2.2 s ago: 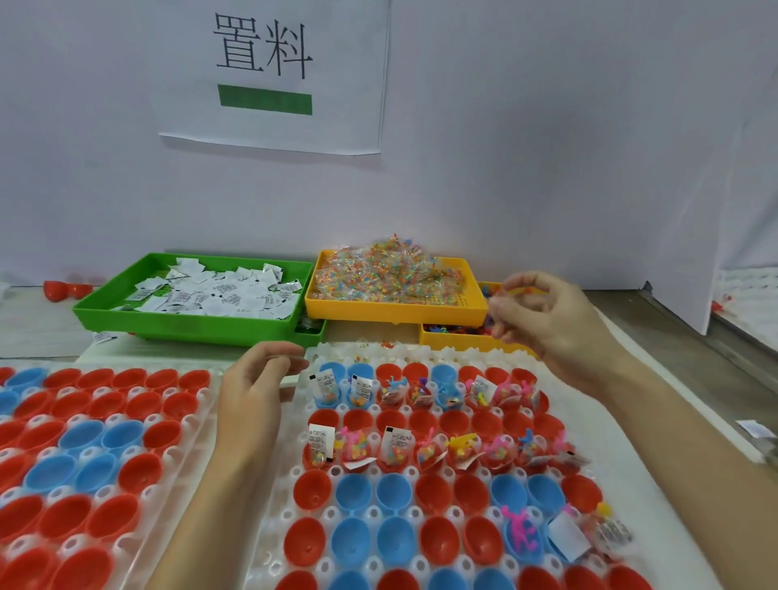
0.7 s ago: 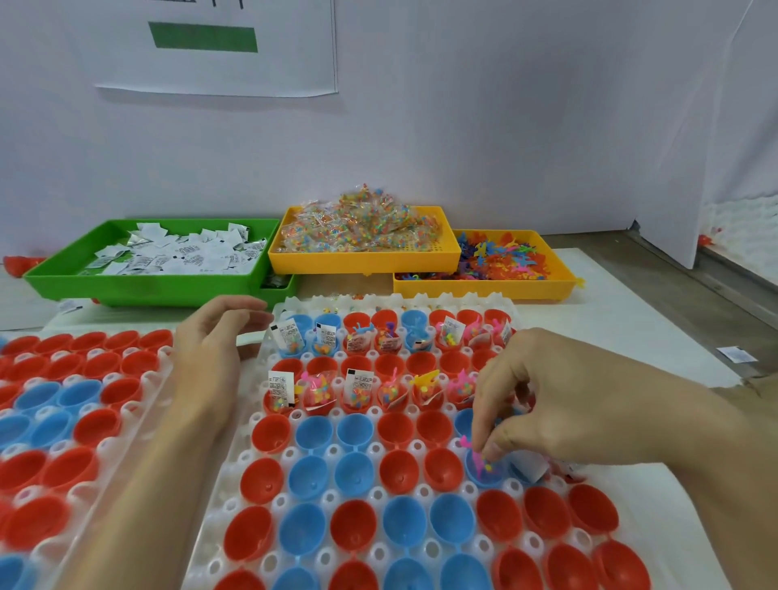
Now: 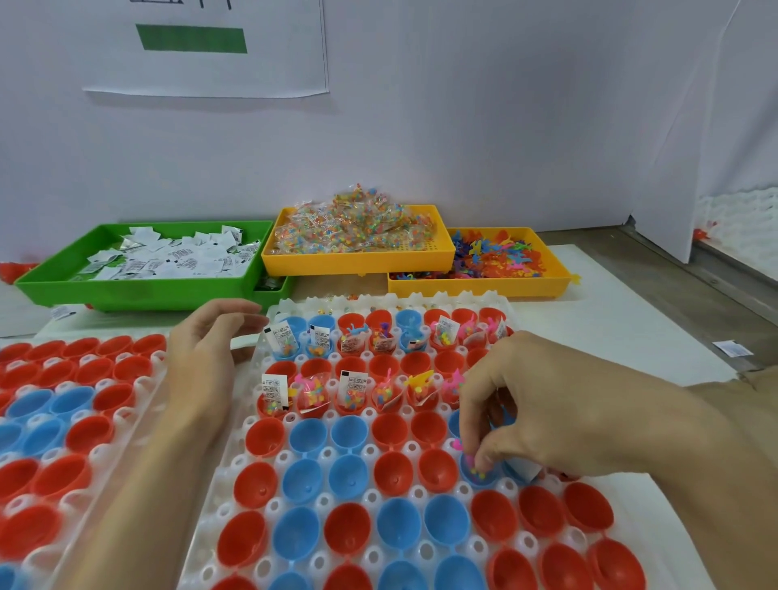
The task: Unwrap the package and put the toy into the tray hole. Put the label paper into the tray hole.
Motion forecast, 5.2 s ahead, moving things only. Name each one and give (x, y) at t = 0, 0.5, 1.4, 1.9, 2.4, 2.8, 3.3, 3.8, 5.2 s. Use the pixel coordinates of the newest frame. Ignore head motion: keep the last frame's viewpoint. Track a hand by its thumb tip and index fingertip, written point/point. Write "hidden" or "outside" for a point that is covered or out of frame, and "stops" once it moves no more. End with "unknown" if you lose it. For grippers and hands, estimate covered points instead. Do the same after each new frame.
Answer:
white paper label: hidden hidden hidden (215, 200) (376, 311) (419, 341) (488, 294) (462, 314) (481, 415)
left hand: (240, 323)/(264, 314) (236, 321)/(263, 311) (199, 266)/(208, 267) (198, 180)/(211, 185) (393, 303)/(393, 290) (441, 341)/(442, 311) (238, 238)/(249, 234) (419, 303)/(418, 298) (453, 377)/(437, 378)

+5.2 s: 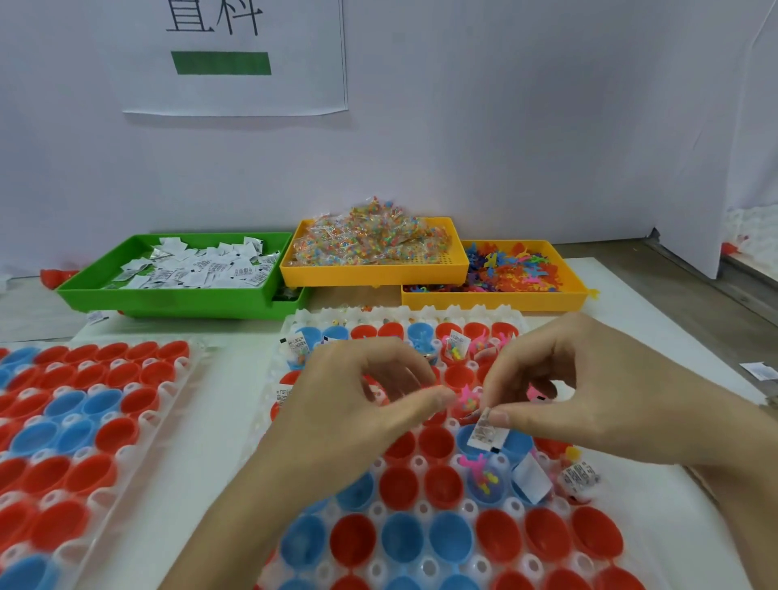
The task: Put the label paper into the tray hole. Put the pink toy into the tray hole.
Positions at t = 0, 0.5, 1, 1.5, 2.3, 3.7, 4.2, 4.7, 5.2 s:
white paper label: (489, 433) (489, 479) (483, 487) stops
pink plastic toy: hidden hidden hidden hidden hidden (502, 329) (434, 433) (438, 464) (441, 469)
left hand: (459, 396)/(443, 395) (407, 356)/(408, 367) (404, 354)/(406, 365) (395, 348)/(398, 362) (244, 331)/(270, 326) (248, 330)/(272, 331) stops
right hand: (479, 419)/(481, 421) (469, 459)/(455, 434) (471, 488)/(446, 444) (468, 507)/(455, 464) (555, 267)/(538, 262) (494, 314)/(479, 309) (427, 424)/(423, 422) (432, 437)/(424, 457) (438, 407)/(423, 411)

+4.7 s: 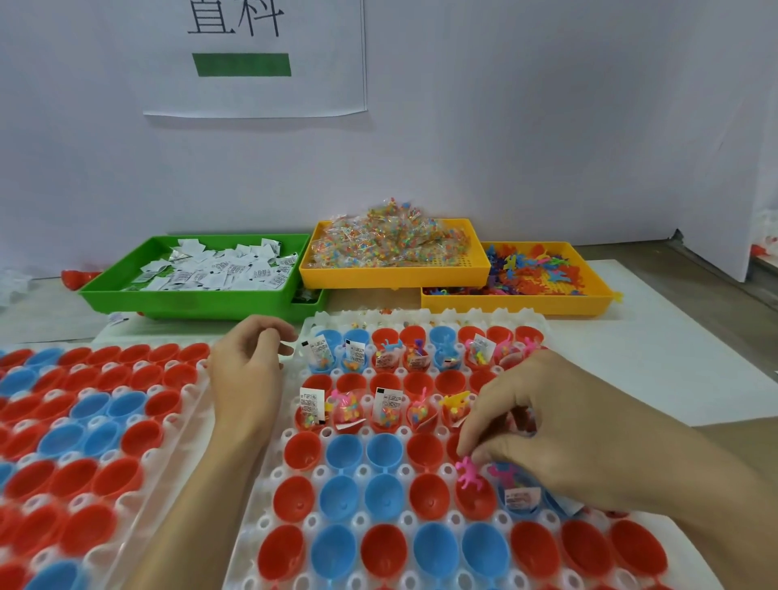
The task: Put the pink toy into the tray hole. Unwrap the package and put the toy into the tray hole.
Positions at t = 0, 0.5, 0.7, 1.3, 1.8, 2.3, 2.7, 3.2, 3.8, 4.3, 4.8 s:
clear candy packet: hidden hidden hidden hidden hidden hidden hidden hidden (375, 208) (365, 211) (395, 263)
left hand: (271, 336)/(298, 333) (271, 336)/(298, 334) (274, 337)/(298, 335) (275, 333)/(296, 333) (271, 332)/(295, 332) (266, 329)/(289, 326) (356, 218)/(348, 201) (362, 232)/(367, 225) (385, 194)/(374, 203) (373, 204)/(369, 215) (439, 321)/(467, 325)
right hand: (462, 445)/(459, 467) (468, 415)/(453, 418) (487, 319)/(468, 316) (376, 248)/(374, 224) (376, 213)/(389, 194) (391, 217)/(389, 218) (393, 222)/(391, 210) (422, 232)/(421, 223) (411, 213)/(412, 199) (484, 215)/(470, 211) (495, 296)/(479, 290)

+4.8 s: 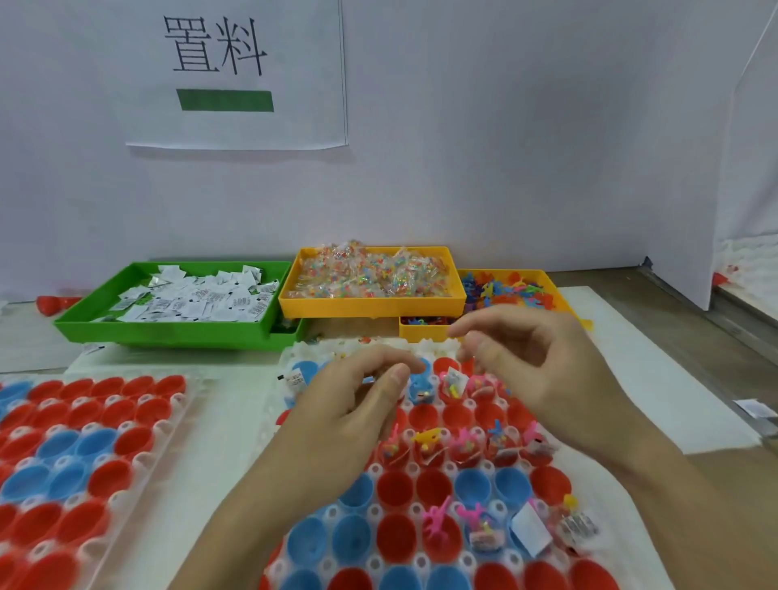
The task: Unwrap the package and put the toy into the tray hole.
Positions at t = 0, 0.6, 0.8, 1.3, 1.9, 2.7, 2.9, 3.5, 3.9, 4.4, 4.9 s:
clear candy packet: (371, 305) (417, 396) (413, 404) (397, 416) (396, 408) (397, 412) (402, 417) (445, 522) (442, 527) stops
left hand: (405, 367)/(434, 369) (414, 399)/(423, 388) (409, 412)/(407, 400) (394, 430)/(400, 406) (391, 423)/(404, 414) (397, 430)/(402, 413) (400, 431)/(405, 424) (361, 396)/(377, 403) (353, 395)/(368, 397) (251, 332)/(273, 328) (252, 306)/(236, 300)
right hand: (462, 338)/(447, 333) (425, 402)/(421, 377) (414, 418)/(412, 395) (394, 428)/(397, 418) (396, 412)/(391, 406) (403, 416)/(395, 408) (404, 431)/(398, 417) (430, 508)/(431, 527) (426, 516)/(423, 536) (414, 537)/(411, 531) (423, 444)/(419, 447)

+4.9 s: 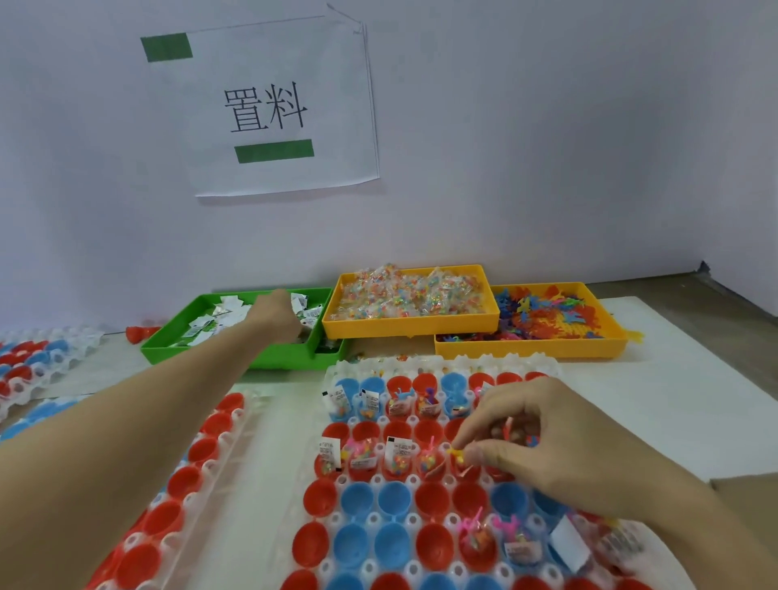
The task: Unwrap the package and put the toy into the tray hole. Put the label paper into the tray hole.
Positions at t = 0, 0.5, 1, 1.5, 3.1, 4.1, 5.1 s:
white paper label: hidden (312, 285) (439, 426) (439, 434) hidden hidden (480, 543)
left hand: (299, 329)/(285, 324) (318, 277)/(311, 285) (462, 439)/(442, 431) (450, 453)/(448, 438) unknown
right hand: (454, 454)/(450, 456) (457, 424)/(450, 430) (435, 436)/(427, 423) (437, 424)/(431, 424) unknown

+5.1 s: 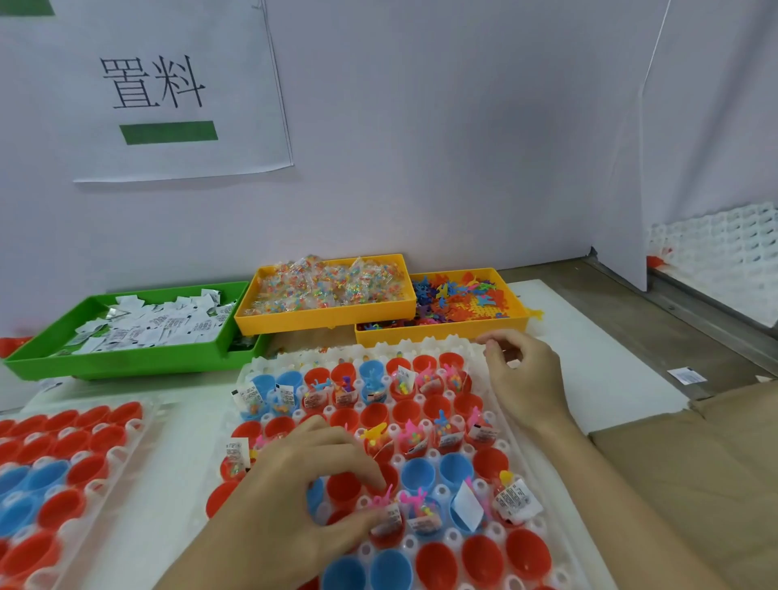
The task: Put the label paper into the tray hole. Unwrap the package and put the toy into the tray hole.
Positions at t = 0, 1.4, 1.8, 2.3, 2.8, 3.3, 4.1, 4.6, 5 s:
red plastic toy: hidden hidden (431, 295) (349, 461) (357, 511) (344, 522) stops
clear candy packet: hidden hidden hidden hidden hidden hidden (358, 281) (308, 388) (325, 504)
left hand: (402, 522)/(394, 507) (464, 296)/(465, 292) (430, 296)/(438, 289) (346, 460)/(356, 475) (368, 503)/(376, 512) (341, 510)/(343, 481) (352, 281)/(349, 278) (316, 399)/(313, 387) (335, 504)/(346, 495)
right hand: (492, 340)/(475, 340) (516, 336)/(501, 334) (517, 337)/(500, 333) (522, 345)/(502, 341) (520, 342)/(500, 341) (519, 343)/(501, 342) (509, 342)/(491, 342) stops

